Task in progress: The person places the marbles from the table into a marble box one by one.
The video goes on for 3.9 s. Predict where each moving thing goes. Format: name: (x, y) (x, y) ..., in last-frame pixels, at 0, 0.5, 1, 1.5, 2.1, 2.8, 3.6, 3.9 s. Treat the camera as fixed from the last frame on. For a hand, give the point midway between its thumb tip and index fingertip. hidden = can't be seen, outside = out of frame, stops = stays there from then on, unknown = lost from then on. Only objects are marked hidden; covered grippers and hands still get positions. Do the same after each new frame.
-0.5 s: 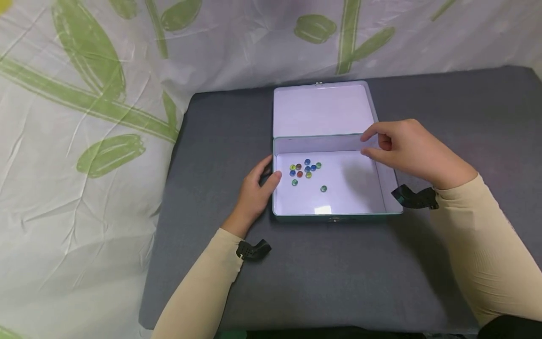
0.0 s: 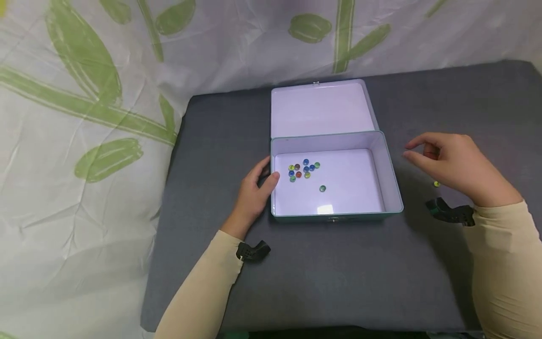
yellow-green glass marble: (436, 184) (436, 184) (436, 182) (436, 181) (423, 162) (388, 141) (335, 133) (317, 137)
right hand: (398, 154) (422, 170) (428, 182) (427, 181) (417, 164) (384, 145) (332, 138) (314, 141)

